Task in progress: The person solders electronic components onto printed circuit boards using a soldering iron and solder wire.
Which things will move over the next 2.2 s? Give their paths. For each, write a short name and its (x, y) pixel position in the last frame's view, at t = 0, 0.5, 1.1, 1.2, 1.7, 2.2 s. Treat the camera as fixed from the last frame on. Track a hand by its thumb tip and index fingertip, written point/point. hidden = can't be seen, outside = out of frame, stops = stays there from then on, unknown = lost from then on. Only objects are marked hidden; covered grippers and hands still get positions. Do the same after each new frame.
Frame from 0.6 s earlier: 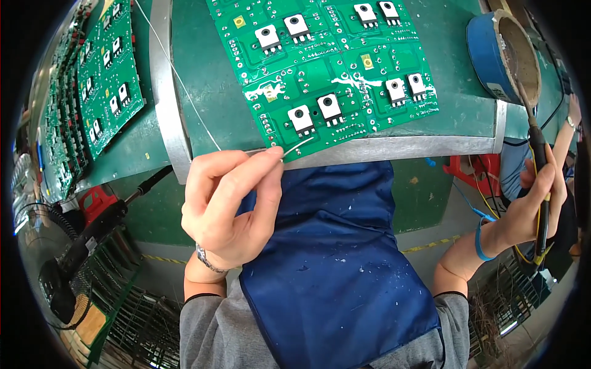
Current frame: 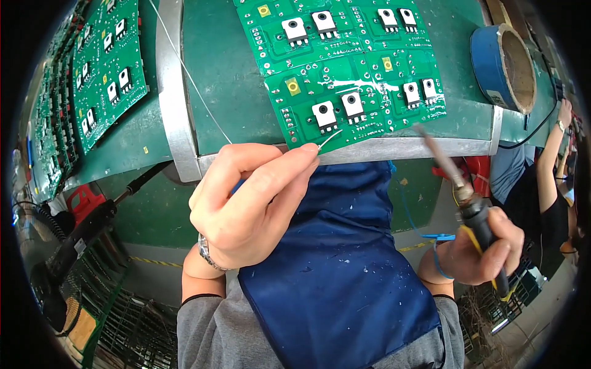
green circuit board panel: (349, 46) (349, 46) (379, 50) (386, 48) (397, 44) (383, 48)
black and yellow soldering iron: (474, 214) (486, 112) (470, 104) (474, 104) (475, 104) (489, 107)
thin silver solder wire: (211, 113) (179, 110) stops
left hand: (299, 167)/(306, 148) (204, 114)/(192, 80) (321, 72)/(311, 42) (331, 69)/(321, 39) (351, 56)/(336, 27) (316, 67)/(311, 38)
right hand: (498, 249)/(494, 212) (452, 131)/(487, 99) (424, 130)/(472, 85) (428, 129)/(476, 85) (434, 128)/(478, 86) (441, 129)/(492, 88)

